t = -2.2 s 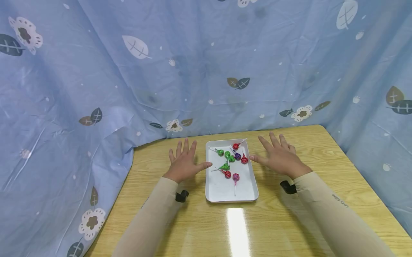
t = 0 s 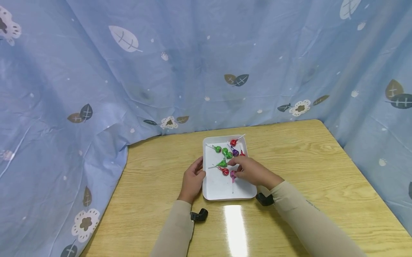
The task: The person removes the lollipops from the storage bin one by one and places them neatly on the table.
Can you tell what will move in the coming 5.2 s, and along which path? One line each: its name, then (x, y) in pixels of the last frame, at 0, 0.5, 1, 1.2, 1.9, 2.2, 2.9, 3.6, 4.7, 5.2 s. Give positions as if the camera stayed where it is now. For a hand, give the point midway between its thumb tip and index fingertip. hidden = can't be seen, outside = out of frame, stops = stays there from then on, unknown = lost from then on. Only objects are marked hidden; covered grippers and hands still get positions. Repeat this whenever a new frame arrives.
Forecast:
pink lollipop: (233, 176) (232, 177) (231, 174) (233, 170) (251, 147) (259, 143) (266, 140) (266, 136) (262, 135) (258, 133)
right hand: (233, 170) (232, 178) (232, 176) (233, 171) (251, 148) (260, 142) (267, 140) stops

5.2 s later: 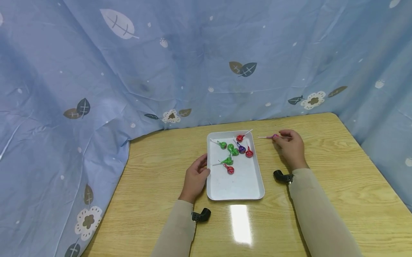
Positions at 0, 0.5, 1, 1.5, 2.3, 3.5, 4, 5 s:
red lollipop: (230, 170) (230, 170) (230, 170) (230, 170) (230, 170) (230, 172) (230, 170) (230, 162)
right hand: (279, 134) (280, 133) (268, 134) (255, 137) (232, 156) (229, 176) (229, 173) (230, 164)

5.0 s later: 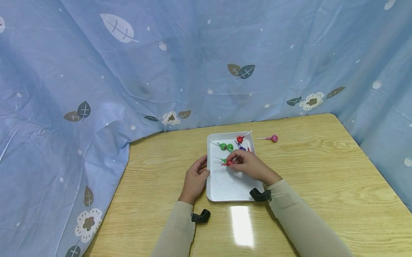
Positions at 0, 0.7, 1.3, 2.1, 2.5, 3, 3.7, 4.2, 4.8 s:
red lollipop: (230, 163) (238, 152) (249, 144) (260, 141) (267, 140) (273, 139) stops
right hand: (230, 166) (239, 153) (249, 145) (261, 141) (268, 139) (275, 138) (276, 140) stops

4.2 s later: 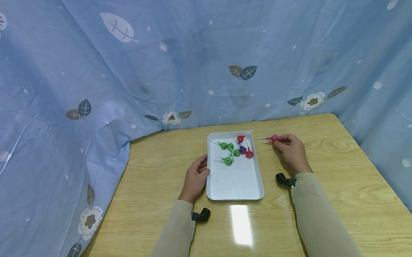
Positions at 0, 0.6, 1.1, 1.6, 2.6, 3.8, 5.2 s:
right hand: (277, 140) (278, 141) (278, 141) (280, 139) (280, 134) (264, 135) (242, 147)

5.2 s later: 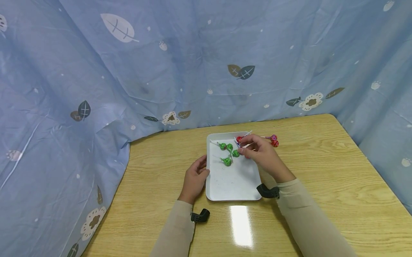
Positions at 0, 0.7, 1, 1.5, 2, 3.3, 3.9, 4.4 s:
right hand: (241, 147) (233, 154) (230, 156) (227, 161) (227, 164) (225, 169) (226, 168) (227, 165)

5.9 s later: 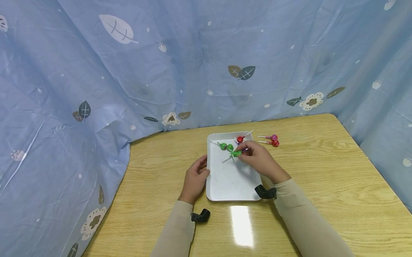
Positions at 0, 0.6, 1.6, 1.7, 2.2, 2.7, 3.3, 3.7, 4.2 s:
green lollipop: (237, 153) (246, 148) (266, 140) (267, 140) (272, 140) (275, 141) (275, 143) (275, 145) (271, 149)
right hand: (239, 155) (248, 149) (267, 140) (268, 140) (273, 140) (275, 141) (277, 143) (278, 145) (277, 147)

